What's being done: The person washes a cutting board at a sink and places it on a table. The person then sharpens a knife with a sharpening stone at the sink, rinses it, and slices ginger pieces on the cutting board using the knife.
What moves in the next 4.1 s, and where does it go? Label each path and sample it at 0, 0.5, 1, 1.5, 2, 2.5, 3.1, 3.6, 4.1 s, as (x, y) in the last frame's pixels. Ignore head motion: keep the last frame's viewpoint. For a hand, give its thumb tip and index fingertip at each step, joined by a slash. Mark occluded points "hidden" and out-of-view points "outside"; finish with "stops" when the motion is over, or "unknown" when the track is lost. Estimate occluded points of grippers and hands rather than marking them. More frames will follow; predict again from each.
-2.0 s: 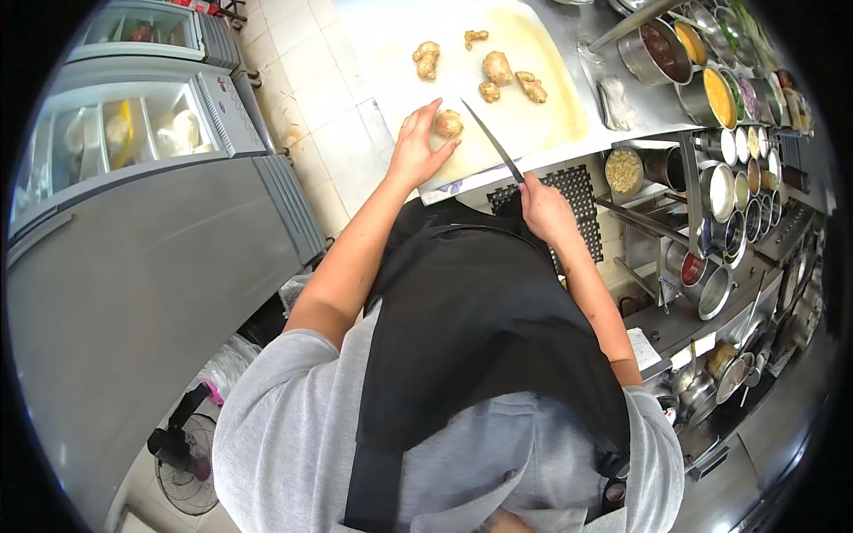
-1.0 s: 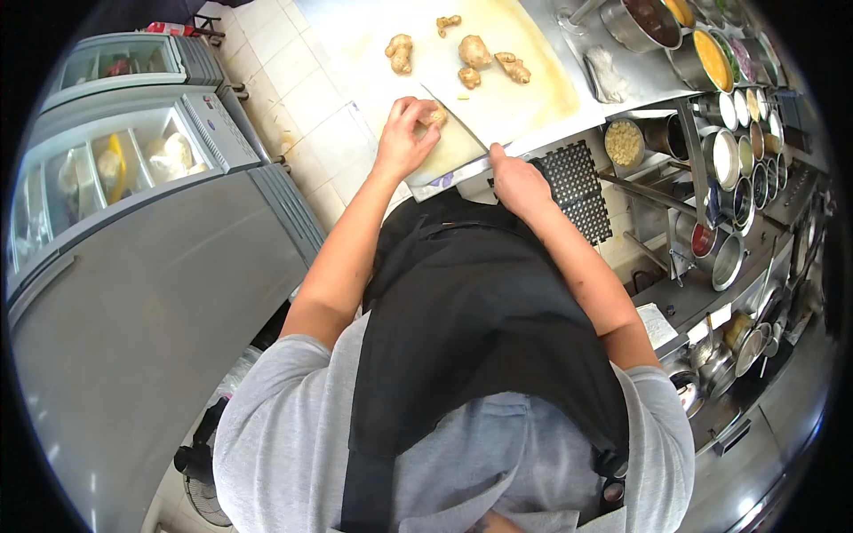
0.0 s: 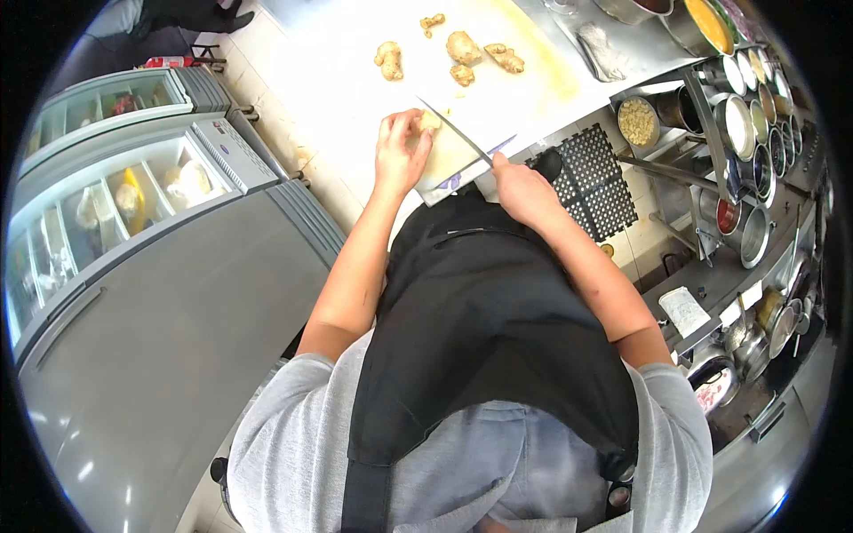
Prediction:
kitchen knife with yellow handle: (473, 147) (479, 164) (478, 165) (474, 159) (469, 170) (468, 165) (463, 158) (465, 168) (460, 150)
round ginger piece: (426, 123) (417, 134) (418, 134) (410, 140) (409, 140) (407, 140) (405, 142) (403, 136) (401, 136)
left hand: (429, 131)/(421, 115) (423, 142)/(414, 127) (425, 143)/(416, 128) (412, 148)/(407, 133) (419, 145)/(408, 134) (413, 150)/(403, 137) (408, 151)/(401, 136) (410, 142)/(398, 131) (402, 143)/(393, 129)
right hand: (504, 175)/(504, 169) (524, 200)/(524, 192) (522, 204)/(523, 197) (512, 190)/(513, 186) (514, 210)/(513, 201) (509, 196)/(506, 188) (503, 183)/(500, 176) (506, 204)/(504, 192) (495, 179)/(491, 169)

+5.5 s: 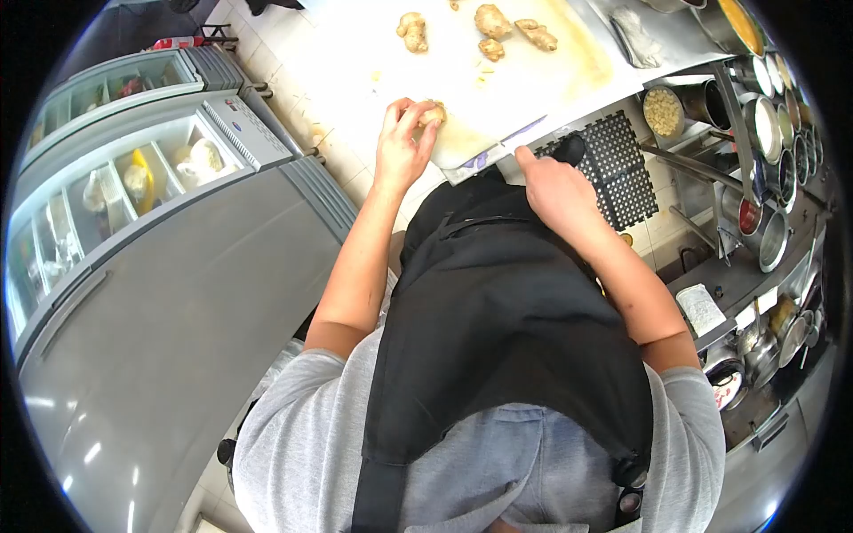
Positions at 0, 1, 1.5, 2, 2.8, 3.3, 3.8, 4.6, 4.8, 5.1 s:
kitchen knife with yellow handle: (496, 139) (490, 151) (492, 152) (480, 138) (475, 144) (488, 152) (479, 137) (495, 145) stops
round ginger piece: (432, 115) (418, 116) (419, 114) (421, 117) (420, 119) (423, 118) (422, 118) (443, 127) (442, 140) (424, 130)
left hand: (435, 126)/(431, 109) (422, 117)/(406, 117) (424, 115)/(410, 115) (426, 117)/(411, 117) (421, 125)/(411, 115) (424, 116)/(410, 113) (420, 118)/(409, 115) (421, 107)/(418, 103) (458, 137)/(443, 114) (448, 126)/(426, 119)
right hand: (536, 173)/(532, 162) (533, 190)/(529, 176) (539, 194)/(534, 179) (517, 167)/(515, 159) (511, 173)/(511, 166) (529, 188)/(527, 179) (514, 164)/(514, 155) (525, 174)/(532, 171) (516, 174)/(524, 171) (515, 170)/(523, 168)

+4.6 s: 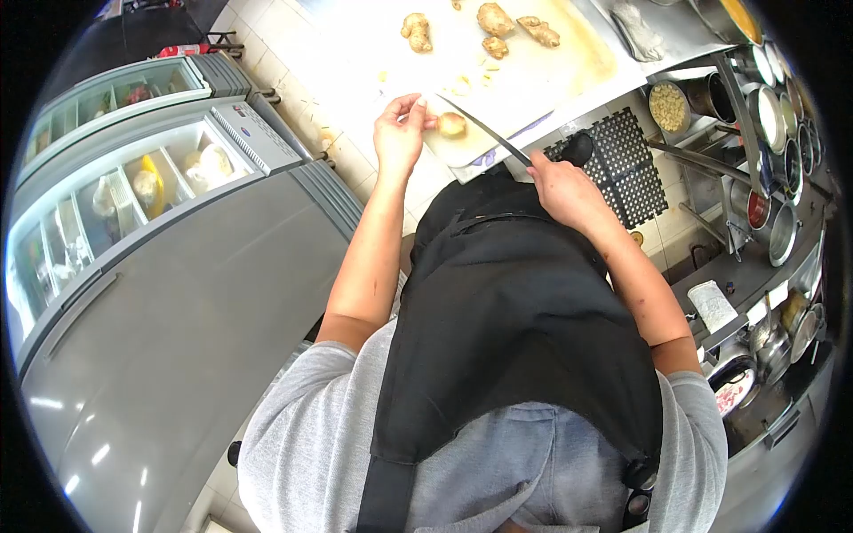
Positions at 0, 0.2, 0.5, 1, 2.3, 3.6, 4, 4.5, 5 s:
kitchen knife with yellow handle: (503, 141) (499, 143) (497, 141) (487, 131) (505, 151) (493, 130) (514, 147) (496, 136) (483, 137)
round ginger piece: (450, 125) (450, 138) (431, 129) (436, 114) (435, 118) (437, 115) (438, 116) (433, 120) (433, 120)
left hand: (427, 106)/(425, 103) (465, 135)/(449, 113) (455, 124)/(433, 118) (426, 111)/(420, 110) (439, 123)/(432, 114) (439, 122)/(433, 114) (441, 124)/(441, 111) (435, 131)/(429, 124) (437, 130)/(432, 127)
right hand: (533, 170)/(540, 167) (524, 170)/(532, 167) (523, 167)/(531, 164) (515, 161)/(521, 158) (556, 197)/(547, 171) (523, 151)/(534, 156) (557, 179)/(559, 173) (527, 162)/(536, 163) (523, 166)/(526, 163)

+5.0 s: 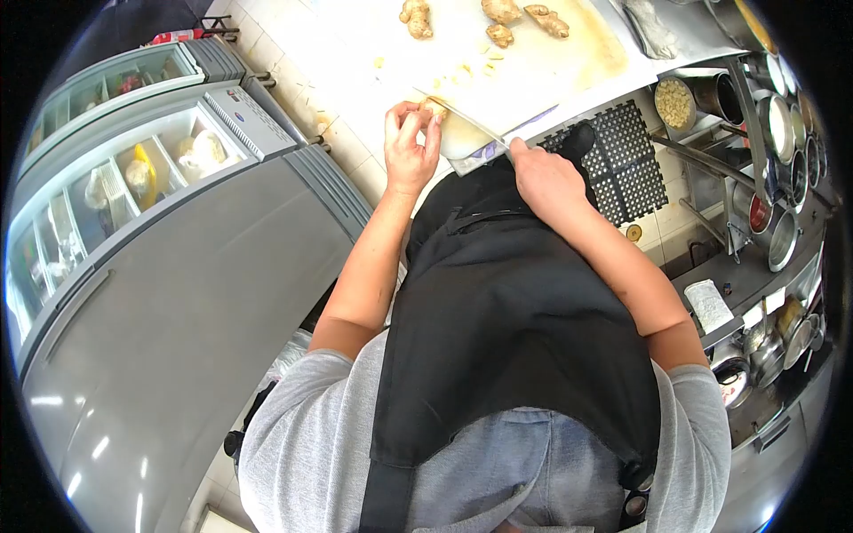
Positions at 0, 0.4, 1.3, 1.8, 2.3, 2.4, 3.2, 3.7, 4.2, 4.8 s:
kitchen knife with yellow handle: (485, 129) (506, 126) (499, 134) (541, 106) (545, 97) (560, 94) (649, 110) (655, 106) (545, 123) (533, 136)
round ginger piece: (432, 111) (437, 113) (435, 105) (404, 62) (409, 54) stops
small ginger piece: (500, 35) (500, 35) (500, 35) (500, 35) (500, 35) (500, 35) (500, 35) (495, 26) (455, 94) (461, 94)
left hand: (436, 120)/(430, 117) (443, 120)/(431, 100) (442, 113)/(428, 100) (412, 66)/(391, 55) (426, 61)/(390, 49) (442, 77)/(404, 63) (559, 82)/(531, 42) (509, 35)/(482, 21) (459, 103)/(445, 83) (469, 100)/(457, 94)
right hand: (526, 162)/(529, 159) (536, 154)/(544, 153) (536, 165)/(535, 158) (568, 133)/(573, 140) (570, 121)/(575, 128) (585, 120)/(588, 124) (674, 152)/(669, 115) (676, 154)/(676, 123) (580, 152)/(582, 152) (579, 176)/(579, 168)

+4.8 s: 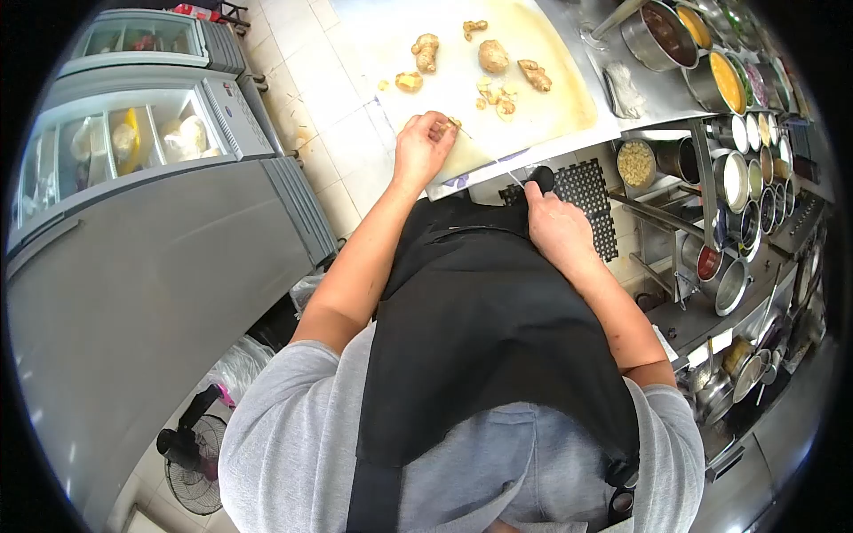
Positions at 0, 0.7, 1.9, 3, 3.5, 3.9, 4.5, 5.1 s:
kitchen knife with yellow handle: (505, 169) (511, 157) (514, 166) (507, 158) (512, 170) (495, 154) (495, 157) (505, 167)
right hand: (540, 207)/(541, 201) (535, 189)/(540, 191) (547, 196)/(546, 191) (527, 177)/(531, 176) (542, 207)/(541, 199) (525, 189)/(522, 181) (516, 185)/(522, 187) (523, 195)/(530, 198)

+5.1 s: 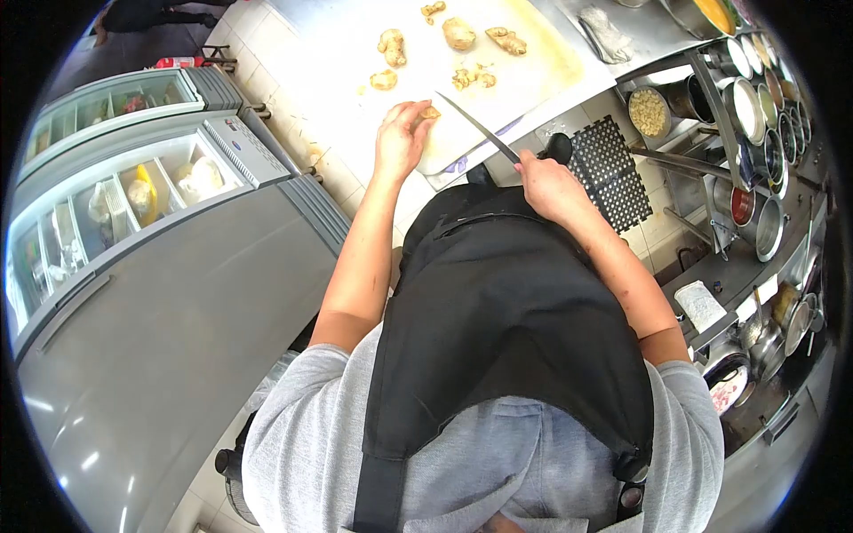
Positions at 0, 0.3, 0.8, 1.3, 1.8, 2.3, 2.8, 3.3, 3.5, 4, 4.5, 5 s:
kitchen knife with yellow handle: (496, 141) (496, 144) (500, 151) (506, 118) (495, 152) (485, 134) (495, 145) (502, 136) (496, 149) (501, 142) (495, 143) (494, 144)
left hand: (428, 121)/(427, 105) (436, 121)/(431, 109) (440, 114)/(436, 109) (430, 112)/(432, 107) (435, 116)/(431, 111) (435, 117)/(430, 109) (437, 116)/(435, 108) (426, 132)/(417, 126) (426, 133)/(418, 125) (416, 134)/(416, 128) (426, 135)/(429, 122) (434, 129)/(428, 117)
right hand: (520, 166)/(530, 168) (531, 177)/(533, 172) (541, 187)/(539, 178) (537, 150)/(536, 144) (535, 187)/(534, 178) (520, 165)/(520, 158) (534, 174)/(532, 171) (530, 161)/(537, 161) (527, 172)/(535, 174) (534, 166)/(543, 167) (527, 170)/(537, 171) (524, 169)/(537, 173)

